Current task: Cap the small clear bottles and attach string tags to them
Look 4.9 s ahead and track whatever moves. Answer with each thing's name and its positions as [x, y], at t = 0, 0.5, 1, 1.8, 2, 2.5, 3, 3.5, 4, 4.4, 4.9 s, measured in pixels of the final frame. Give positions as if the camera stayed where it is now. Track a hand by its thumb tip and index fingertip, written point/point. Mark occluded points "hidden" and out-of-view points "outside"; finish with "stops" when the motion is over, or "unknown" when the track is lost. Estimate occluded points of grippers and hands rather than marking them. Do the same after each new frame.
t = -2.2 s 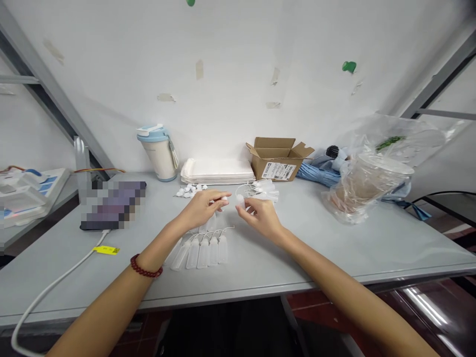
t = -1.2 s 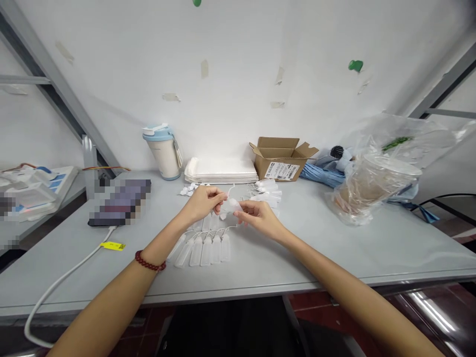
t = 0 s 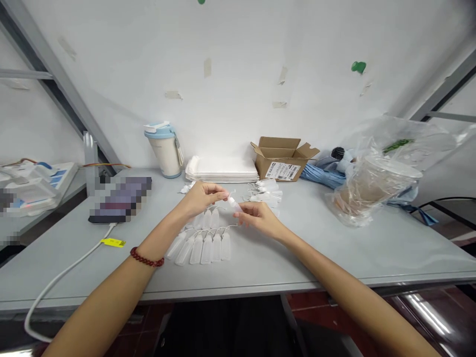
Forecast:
small clear bottle with string: [235, 205] [238, 197] [239, 198] [243, 201] [243, 201] [243, 199] [244, 200] [244, 196] [244, 200] stops
left hand: [231, 193]/[229, 198] [230, 190]/[228, 197] [232, 190]/[232, 195] [237, 202]/[236, 199] [237, 195]/[236, 204] [237, 197]/[237, 205] [238, 197]/[234, 209] [239, 198]/[238, 205] [240, 199]/[236, 210] [239, 197]/[235, 212] [239, 200]/[230, 215]
right hand: [235, 214]/[235, 220] [242, 200]/[244, 201] [244, 199]/[243, 202] [248, 193]/[249, 201] [248, 193]/[250, 200] [249, 192]/[251, 198] [252, 190]/[251, 199] [251, 196]/[245, 198] [250, 197]/[246, 203] [250, 195]/[250, 206] [247, 195]/[257, 210]

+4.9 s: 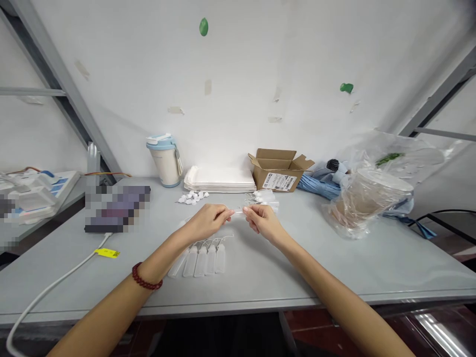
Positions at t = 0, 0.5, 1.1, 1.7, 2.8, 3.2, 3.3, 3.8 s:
small clear bottle with string: [239, 211] [262, 191] [266, 189] hidden hidden hidden hidden hidden
small clear bottle with string: [220, 260] [220, 260] [220, 260] [220, 260] [231, 214] [235, 212] [237, 213] [236, 216]
small white cap: [231, 212] [254, 190] [259, 189] hidden hidden hidden hidden hidden
small white cap: hidden hidden [194, 199] [209, 197] [227, 207] [228, 209] [230, 212] [231, 214]
left hand: [234, 210]/[225, 225] [196, 197]/[194, 197] [196, 202]/[194, 201] [211, 199]/[209, 200] [228, 209]/[231, 208] [231, 211]/[231, 214] [232, 212]/[233, 216] [234, 210]/[231, 222]
right hand: [242, 206]/[251, 221] [269, 192]/[267, 190] [273, 190]/[269, 185] [247, 217]/[241, 212] [237, 227]/[229, 231] [241, 217]/[238, 219] [240, 214]/[241, 215] [238, 213]/[243, 213]

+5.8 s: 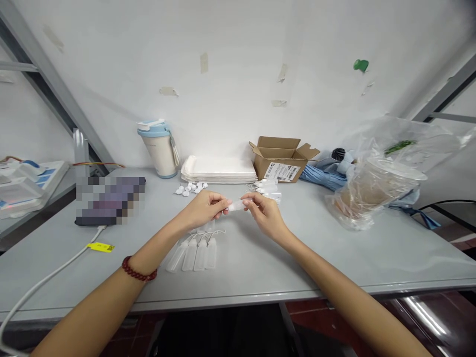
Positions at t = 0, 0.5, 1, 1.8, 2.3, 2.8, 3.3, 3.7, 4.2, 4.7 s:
small clear bottle with string: [237, 205] [242, 203] [242, 204] [242, 199] [236, 200] [240, 201] [241, 204] [261, 183] [267, 184] [267, 186]
small white cap: [229, 207] [233, 204] [234, 207] [234, 193] [226, 199] [231, 200] [232, 203] [253, 181] [259, 184] [259, 185]
left hand: [234, 201]/[227, 215] [237, 206]/[234, 212] [238, 201]/[233, 219] [235, 203]/[235, 210] [231, 196]/[227, 212] [233, 200]/[228, 212] [235, 204]/[233, 211] [204, 183]/[205, 190] [186, 191]/[185, 187] [187, 196]/[187, 196]
right hand: [245, 200]/[241, 202] [248, 197]/[246, 206] [249, 194]/[245, 203] [245, 199]/[243, 208] [244, 204]/[237, 199] [245, 203]/[241, 207] [246, 201]/[253, 213] [266, 183]/[262, 186] [273, 188]/[269, 182] [273, 189]/[270, 187]

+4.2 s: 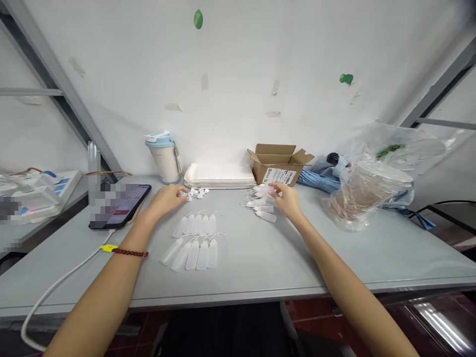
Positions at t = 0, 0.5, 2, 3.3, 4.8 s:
small clear bottle with string: [212, 255] [212, 255] [238, 212] [230, 211] [232, 204]
small white cap: hidden [190, 198] [191, 204] [228, 202] [225, 199]
left hand: [188, 197]/[187, 193] [190, 201]/[190, 201] [191, 204]/[190, 207] [230, 204]/[229, 201] [227, 198]/[224, 200]
right hand: [271, 192]/[266, 186] [270, 193]/[268, 191] [236, 220]/[232, 216] [232, 224]/[227, 232] [238, 208]/[238, 217]

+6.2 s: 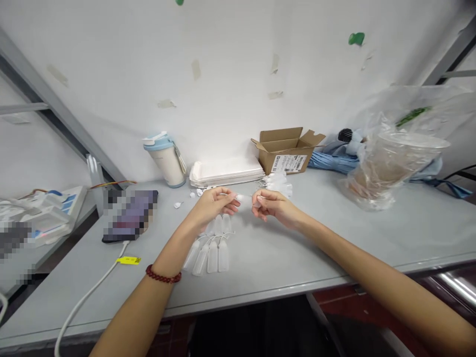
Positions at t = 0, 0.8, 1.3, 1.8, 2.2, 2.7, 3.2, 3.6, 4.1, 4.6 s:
small clear bottle with string: [246, 200] [251, 199] [253, 204] [256, 204] [273, 180] [256, 192] [251, 205] [250, 208] [275, 176] [278, 176]
small white cap: [239, 198] [242, 201] [247, 208] [249, 208] [266, 181] [249, 193] [244, 209] [243, 213] [268, 178] [269, 178]
small white cap: [178, 205] [178, 205] [178, 205] [178, 205] [178, 205] [178, 205] [178, 205] [178, 205] [178, 205] [199, 199]
left hand: [240, 195]/[234, 197] [247, 201]/[245, 216] [252, 212]/[246, 218] [255, 209]/[249, 223] [225, 193]/[225, 203] [232, 197]/[231, 193] [251, 207]/[243, 217] [252, 212]/[242, 219] [179, 207]/[176, 207] [202, 202]/[198, 203]
right hand: [254, 199]/[256, 206] [259, 196]/[262, 201] [255, 197]/[261, 201] [259, 193]/[263, 201] [280, 173]/[281, 177] [263, 184]/[259, 190] [255, 192]/[259, 210] [251, 195]/[259, 208] [281, 177]/[277, 172] [287, 176]/[280, 168]

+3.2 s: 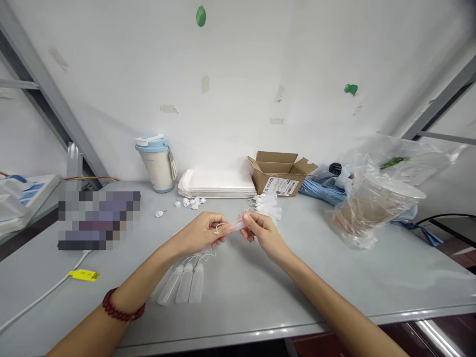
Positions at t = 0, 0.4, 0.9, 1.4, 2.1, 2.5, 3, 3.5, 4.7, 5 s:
small clear bottle with string: [237, 226] [236, 229] [266, 196] [269, 197] hidden hidden hidden hidden hidden hidden
small clear bottle with string: [208, 243] [208, 243] [208, 243] [208, 243] [211, 241] [224, 236] [228, 218] [232, 214] [234, 219] [233, 221]
small white cap: [229, 229] [228, 233] [259, 197] [260, 198] hidden hidden hidden hidden hidden hidden
small white cap: [159, 213] [159, 213] [159, 214] [183, 212] [209, 211] [213, 217] [212, 213] [217, 210] [224, 212] [226, 214]
left hand: [237, 229]/[227, 238] [237, 234]/[226, 240] [160, 214]/[157, 214] [187, 213]/[182, 214] [217, 212]/[212, 208] [221, 215]/[213, 211] [218, 207]/[211, 206] [221, 204]/[212, 205] [225, 210]/[216, 208] [224, 212]/[217, 210]
right hand: [243, 213]/[245, 232] [239, 215]/[245, 230] [272, 199]/[268, 193] [278, 199]/[272, 190] [211, 256]/[205, 250] [226, 246]/[221, 248] [236, 232]/[231, 235] [236, 229]/[236, 230] [243, 225]/[245, 225] [241, 228]/[245, 228]

